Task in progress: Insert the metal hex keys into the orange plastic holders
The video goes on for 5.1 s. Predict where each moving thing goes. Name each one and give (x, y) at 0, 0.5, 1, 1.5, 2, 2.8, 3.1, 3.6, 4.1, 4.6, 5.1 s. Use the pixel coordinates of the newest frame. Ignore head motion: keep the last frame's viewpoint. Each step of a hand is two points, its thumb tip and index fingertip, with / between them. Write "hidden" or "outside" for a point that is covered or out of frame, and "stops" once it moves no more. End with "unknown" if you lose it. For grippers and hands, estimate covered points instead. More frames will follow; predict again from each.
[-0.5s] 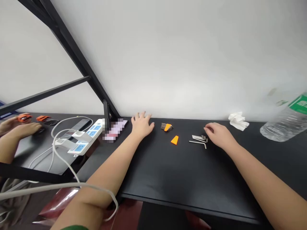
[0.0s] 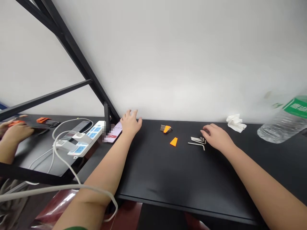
orange plastic hex key holder: (174, 142) (174, 142) (173, 145) (175, 144) (176, 135) (179, 139) (177, 136) (173, 132) (175, 136) (176, 137) (178, 141)
large silver hex key: (197, 144) (197, 144) (191, 147) (183, 148) (184, 138) (184, 144) (181, 141) (176, 135) (179, 140) (181, 142) (182, 145)
silver hex key: hidden hidden hidden hidden hidden hidden hidden (198, 143) (186, 138) (186, 139) (186, 143)
left hand: (141, 118)/(137, 111) (184, 150)/(185, 139) (173, 149)/(175, 142) (176, 150)/(179, 142) (180, 142)/(178, 130) (179, 145)/(183, 135) (179, 142)/(180, 132) (178, 138)/(175, 128) (176, 140)/(177, 131) (177, 142)/(179, 131) (179, 145)/(183, 135)
right hand: (202, 131)/(203, 131) (208, 139)/(209, 141) (199, 149)/(198, 151) (190, 149)/(191, 152) (189, 134)/(190, 137) (185, 148)/(180, 137) (187, 143)/(184, 135) (205, 145)/(204, 147) (191, 143)/(192, 143) (191, 141)/(191, 143) (190, 144)/(190, 145)

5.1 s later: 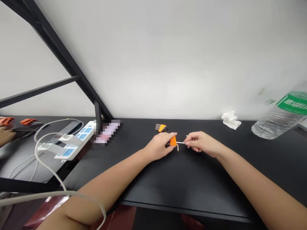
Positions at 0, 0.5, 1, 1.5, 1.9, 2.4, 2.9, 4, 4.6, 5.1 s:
silver hex key: hidden hidden hidden (191, 137) (192, 138) (183, 141) (181, 135) (178, 139) (179, 141) (178, 142)
right hand: (185, 144)/(186, 145) (179, 140)/(183, 146) (176, 147)/(175, 145) (196, 139)/(194, 139) (199, 140)/(200, 143) (188, 140)/(187, 143) (185, 133)/(187, 138) (181, 136)/(180, 138) (180, 140)/(182, 141) (180, 139)/(182, 138)

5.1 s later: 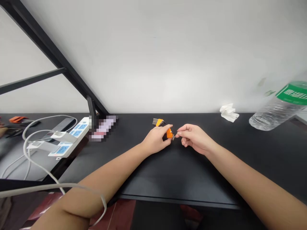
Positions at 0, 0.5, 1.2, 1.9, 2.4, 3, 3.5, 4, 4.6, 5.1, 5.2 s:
orange plastic hex key holder: (169, 134) (169, 135) (169, 134) (169, 134) (170, 135) (172, 137) stops
silver hex key: hidden hidden (189, 134) (176, 133) (176, 134) (176, 136) hidden hidden hidden hidden hidden
thin silver hex key: hidden hidden hidden hidden hidden hidden (187, 130) (187, 132) (177, 135) stops
left hand: (169, 138)/(174, 126) (169, 138)/(174, 129) (168, 138)/(172, 126) (170, 139)/(171, 128) (170, 140)/(173, 130) (172, 141)/(175, 132) (171, 143)/(174, 132) (170, 142)/(175, 131) (172, 141)/(176, 130) (174, 144)/(178, 133) (173, 143)/(176, 131)
right hand: (178, 133)/(179, 132) (177, 134)/(180, 131) (196, 136)/(196, 138) (184, 138)/(179, 140) (182, 136)/(179, 138) (175, 136)/(177, 137) (192, 131)/(191, 132) (193, 132)/(192, 135) (183, 137)/(181, 140) (177, 132)/(180, 136) (179, 129)/(182, 133)

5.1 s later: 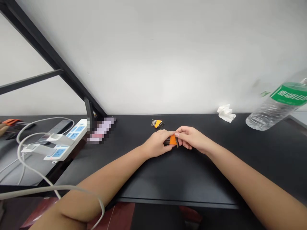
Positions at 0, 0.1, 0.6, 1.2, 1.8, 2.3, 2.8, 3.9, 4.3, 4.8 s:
thin silver hex key: hidden hidden hidden (187, 136) (176, 138) (175, 136) (173, 135) hidden hidden hidden
thin silver hex key: (185, 127) (185, 127) (185, 127) (185, 127) (185, 127) hidden hidden (185, 134) (175, 135) (175, 135)
left hand: (173, 145)/(177, 134) (172, 144)/(175, 132) (173, 146)/(176, 135) (171, 145)/(177, 136) (171, 145)/(174, 135) (172, 145)/(176, 136) (171, 144)/(175, 133) (169, 143)/(174, 133) (170, 141)/(173, 134) (170, 139)/(172, 138)
right hand: (176, 134)/(179, 137) (178, 130)/(181, 134) (179, 135)/(180, 136) (193, 138)/(193, 139) (183, 140)/(183, 144) (175, 133)/(177, 136) (176, 135)/(176, 134) (190, 138)/(190, 139) (184, 137)/(182, 140) (183, 136)/(181, 139)

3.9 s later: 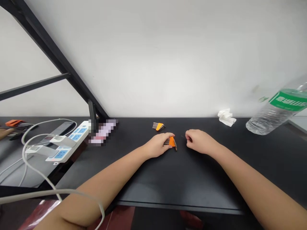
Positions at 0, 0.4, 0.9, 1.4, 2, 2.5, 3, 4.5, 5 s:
thin silver hex key: (186, 137) (177, 138) (177, 138) (177, 138) (177, 138) (176, 138) hidden hidden hidden
left hand: (171, 146)/(175, 136) (172, 143)/(174, 137) (171, 142)/(173, 141) (171, 142)/(173, 141) (172, 142)/(174, 143) (171, 142)/(173, 142) (171, 141)/(173, 141) (181, 155)/(190, 151) (183, 157)/(193, 150)
right hand: (192, 141)/(191, 143) (185, 140)/(184, 143) (185, 139)/(183, 142) (185, 140)/(183, 142) (185, 140)/(184, 142) (186, 140)/(183, 145) (178, 140)/(174, 142) (176, 140)/(173, 131) (176, 139)/(174, 128)

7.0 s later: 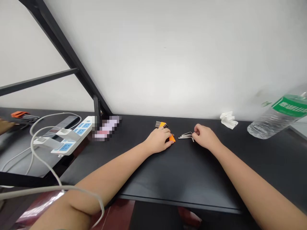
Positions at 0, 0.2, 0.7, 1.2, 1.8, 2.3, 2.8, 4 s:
bunch of silver hex keys: (187, 136) (187, 136) (186, 136) (183, 143) (185, 143) stops
left hand: (173, 142)/(171, 139) (173, 142)/(171, 139) (173, 142)/(171, 139) (173, 142)/(172, 134) (179, 144)/(175, 141) (176, 143)/(172, 139) (173, 141)/(169, 137) (173, 141)/(170, 137)
right hand: (195, 133)/(195, 133) (194, 132)/(189, 129) (193, 136)/(189, 137) (189, 142)/(187, 142) (177, 136)/(178, 139) (189, 132)/(189, 135) (196, 136)/(194, 137) (196, 135)/(191, 137)

